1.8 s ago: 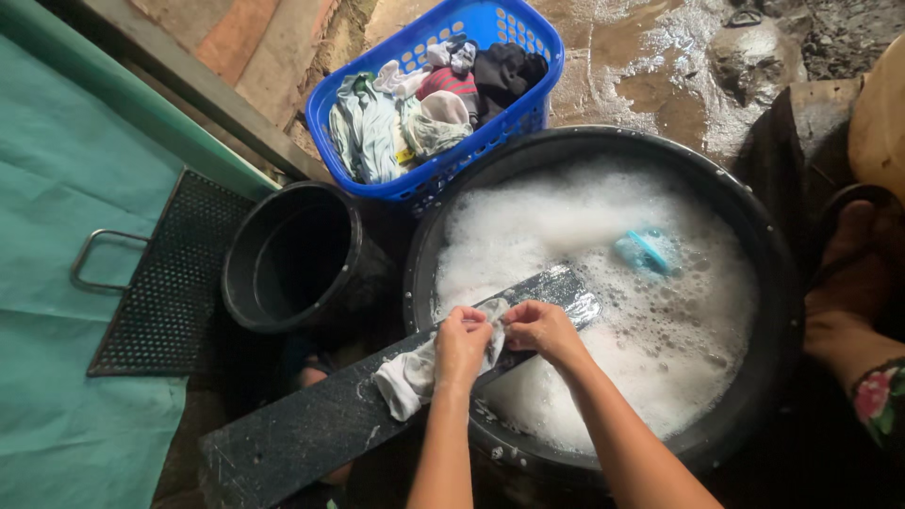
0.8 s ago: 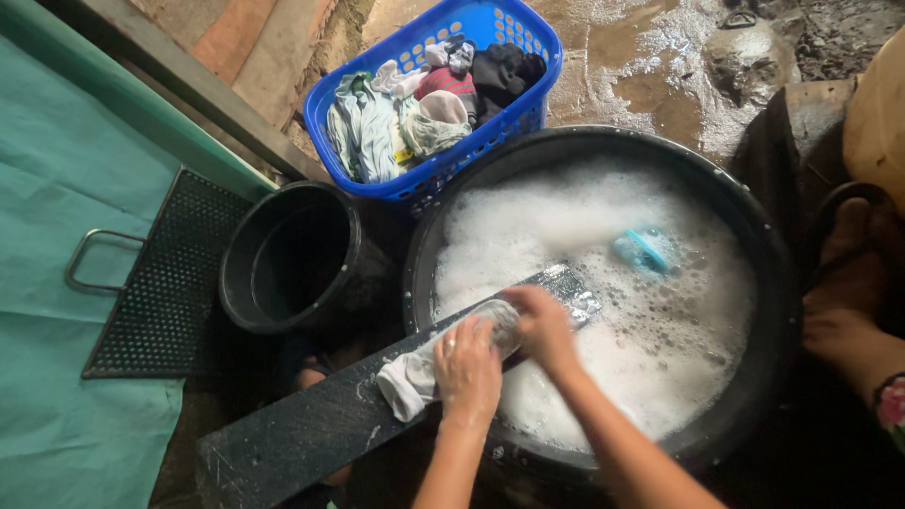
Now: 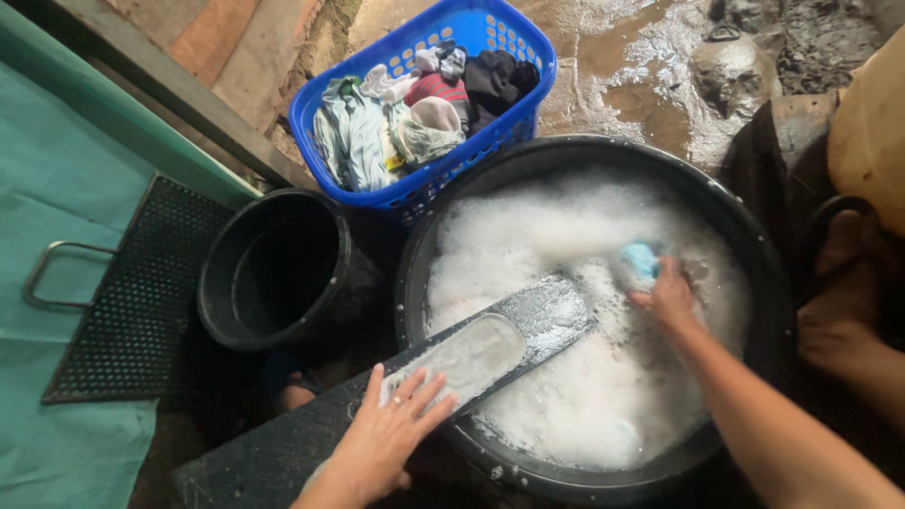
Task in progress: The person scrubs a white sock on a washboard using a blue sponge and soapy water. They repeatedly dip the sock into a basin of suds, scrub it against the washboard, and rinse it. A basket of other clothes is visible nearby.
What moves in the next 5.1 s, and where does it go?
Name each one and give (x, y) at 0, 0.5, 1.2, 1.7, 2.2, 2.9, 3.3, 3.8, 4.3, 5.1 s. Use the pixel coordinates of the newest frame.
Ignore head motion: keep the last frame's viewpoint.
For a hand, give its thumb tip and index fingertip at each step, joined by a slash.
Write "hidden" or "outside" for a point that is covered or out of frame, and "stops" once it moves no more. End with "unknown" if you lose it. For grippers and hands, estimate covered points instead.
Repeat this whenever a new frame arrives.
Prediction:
blue scrubbing sponge: (638, 264) (536, 300) (458, 350) (503, 320) (523, 286) (466, 344) (455, 359) (635, 272) stops
left hand: (403, 486)/(446, 400) (435, 422)/(458, 392) (439, 417)/(457, 396) (435, 415)/(459, 390) (437, 413)/(461, 390) (437, 413)/(463, 388) (440, 416)/(461, 399) (437, 397)/(430, 366) (365, 396)/(381, 386) (431, 407)/(354, 367)
right hand: (632, 278)/(656, 252) (531, 331)/(532, 287) (468, 366)/(455, 342) (498, 344)/(487, 317) (503, 312)/(501, 284) (468, 347)/(468, 336) (475, 356)/(466, 321) (511, 321)/(498, 310) (494, 365)/(489, 327) (458, 368)/(459, 376)

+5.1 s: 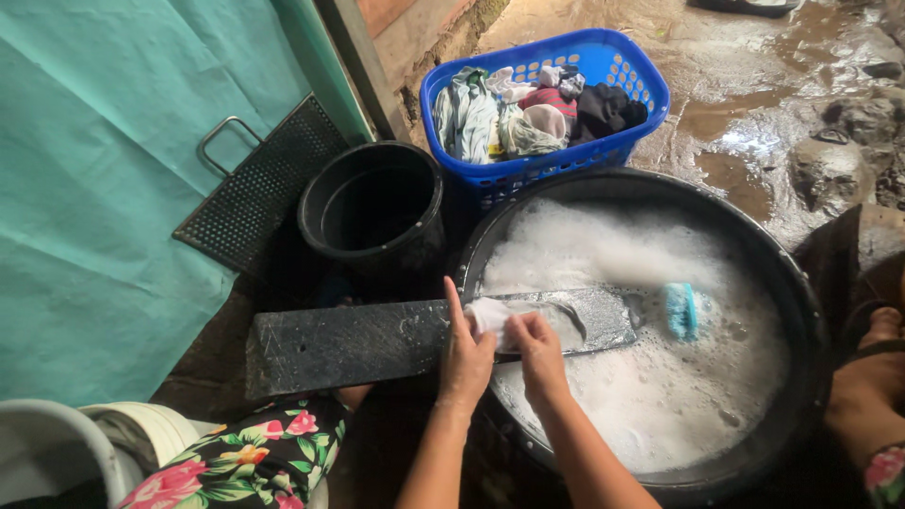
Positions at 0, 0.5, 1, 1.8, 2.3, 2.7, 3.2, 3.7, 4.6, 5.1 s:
grayish-white sock: (518, 321) (512, 327) (518, 323) (529, 321) (526, 317) (532, 304) (519, 308) (529, 306) (497, 306) (526, 308)
blue scrubbing sponge: (679, 310) (679, 310) (679, 310) (679, 310) (679, 310) (694, 295) (633, 295) (465, 300) (528, 268) (482, 300)
left hand: (490, 331)/(441, 277) (457, 315)/(439, 302) (478, 321)/(455, 279) (485, 314)/(484, 314) (477, 323)/(483, 300) (495, 371)/(514, 305) (433, 347)/(477, 318) (437, 357)/(467, 337) (440, 347)/(474, 322) (430, 351)/(467, 329)
right hand: (513, 318)/(510, 327) (508, 318)/(506, 323) (512, 317)/(511, 323) (510, 337)/(512, 300) (495, 325)/(498, 295) (682, 300)/(741, 292) (621, 307)/(661, 281) (486, 324)/(468, 278) (516, 305)/(511, 270) (517, 316)/(523, 277)

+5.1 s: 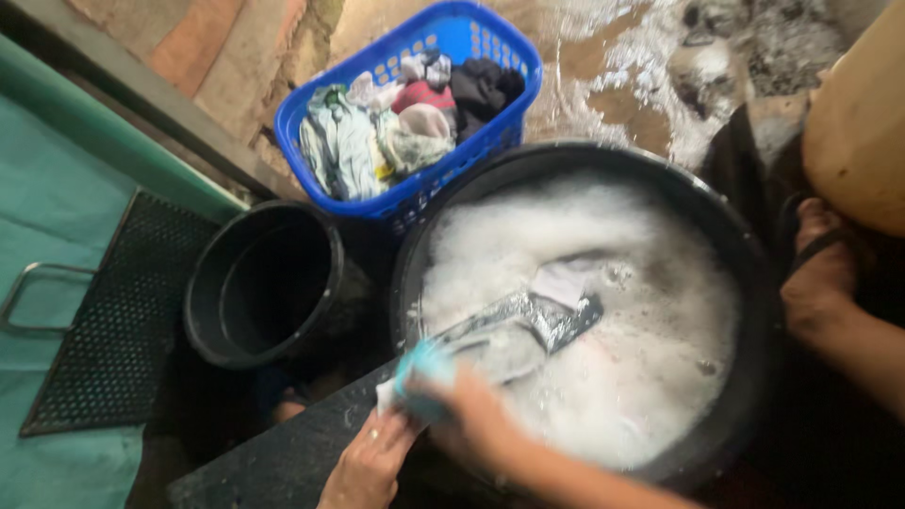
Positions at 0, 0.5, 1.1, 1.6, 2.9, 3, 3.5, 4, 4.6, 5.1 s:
grayish-white sock: (474, 362) (471, 361) (496, 374) (531, 403) (469, 425) (466, 442) (492, 439) (557, 395) (521, 419) (526, 389)
blue scrubbing sponge: (423, 378) (561, 270) stops
left hand: (387, 460)/(418, 418) (445, 443)/(435, 390) (446, 343)/(459, 341) (500, 361)/(520, 355) (471, 413)/(466, 403) (457, 419)/(458, 413) (464, 431)/(478, 382) (562, 399)/(553, 399) (565, 387)/(559, 391) (577, 394)/(558, 399)
right hand: (467, 381)/(455, 339) (632, 280)/(652, 273) (525, 337)/(520, 332) (507, 355)/(492, 346) (486, 402)/(485, 386) (492, 408)/(482, 390) (502, 380)/(491, 391) (579, 356)/(577, 353) (510, 394)/(513, 404) (584, 385)/(595, 384)

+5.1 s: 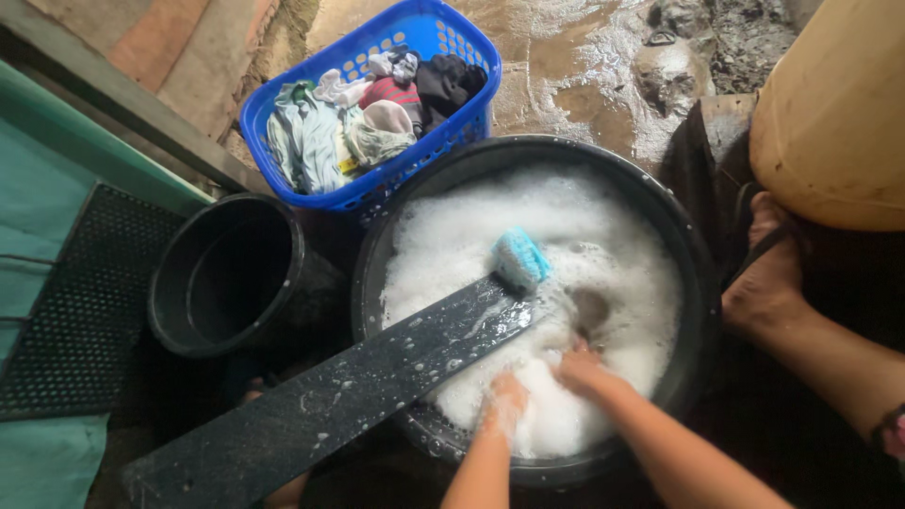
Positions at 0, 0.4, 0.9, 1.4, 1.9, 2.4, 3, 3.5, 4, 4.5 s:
grayish-white sock: (475, 364) (479, 336) (490, 345) (484, 389) (430, 223) (430, 92) stops
white sock: hidden hidden hidden hidden hidden hidden (517, 348) (458, 362) (443, 350) (476, 371)
left hand: (535, 378)/(519, 384) (452, 321)/(480, 321) (496, 328)/(486, 317) (412, 336)/(444, 377) (418, 356)/(443, 349) (522, 392)/(508, 377) (527, 370)/(496, 331) (401, 331)/(437, 334) (391, 335)/(423, 337) (429, 338)/(458, 340)
right hand: (548, 372)/(559, 371) (519, 335)/(523, 324) (483, 415)/(471, 355) (464, 398)/(471, 397) (454, 263)/(455, 203) (573, 352)/(572, 341) (503, 309)/(483, 315) (516, 264)/(500, 271) (478, 308)/(468, 298) (490, 291)/(498, 309)

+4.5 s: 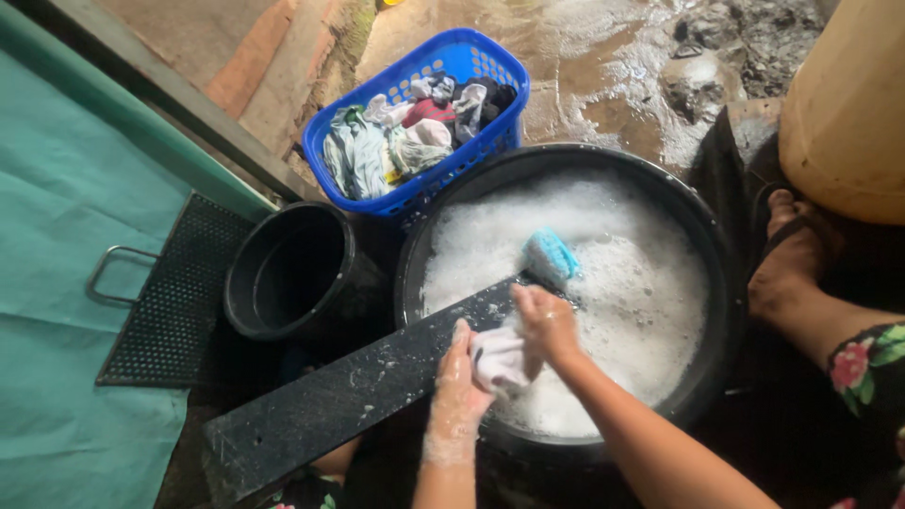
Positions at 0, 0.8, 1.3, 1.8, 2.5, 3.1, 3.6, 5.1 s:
white sock: (502, 356) (493, 346) (487, 363) (466, 370) (496, 388) (481, 387) (461, 381) (454, 377)
left hand: (460, 324)/(485, 327) (461, 375)/(458, 376) (476, 376)/(503, 359) (450, 371)/(478, 354) (540, 391)/(533, 377) (475, 359)/(497, 359) (432, 360)/(457, 348) (405, 375)/(436, 346)
right hand: (514, 285)/(522, 304) (501, 368)/(505, 365) (484, 400)/(490, 376) (474, 393)/(477, 390) (504, 366)/(518, 358) (491, 366)/(486, 354) (485, 407)/(495, 404) (476, 410)/(476, 414)

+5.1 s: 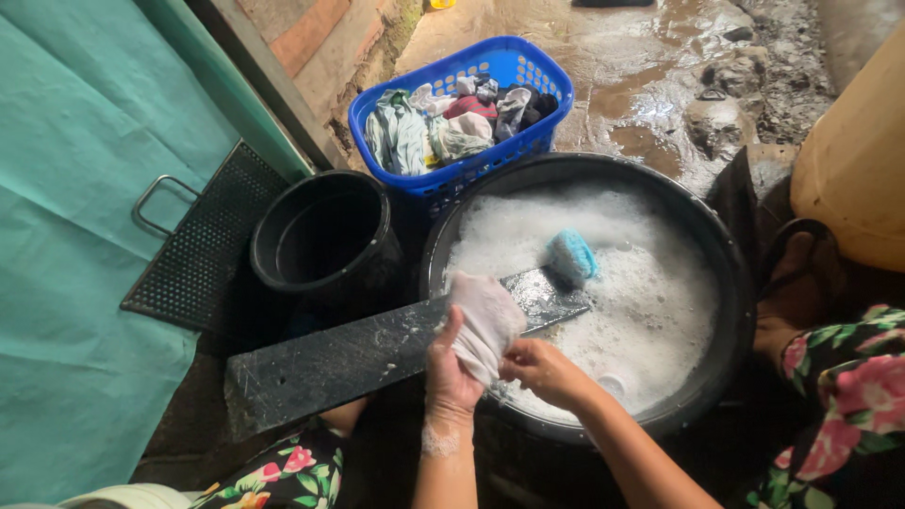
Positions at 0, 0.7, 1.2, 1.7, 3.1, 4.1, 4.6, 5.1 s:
white sock: (485, 325) (492, 333) (500, 330) (500, 312) (463, 313) (468, 305) (486, 300) (489, 297)
left hand: (451, 307)/(474, 293) (499, 316)/(501, 311) (514, 328)/(519, 314) (493, 311)/(499, 309) (441, 319)/(455, 311) (417, 274)/(415, 259) (409, 317)/(410, 305) (445, 289)/(434, 265)
right hand: (498, 361)/(495, 366) (529, 314)/(522, 302) (539, 294)/(528, 305) (538, 264)/(535, 276) (496, 292)/(504, 265) (498, 294)/(506, 267) (447, 322)/(443, 290) (563, 247)/(573, 233)

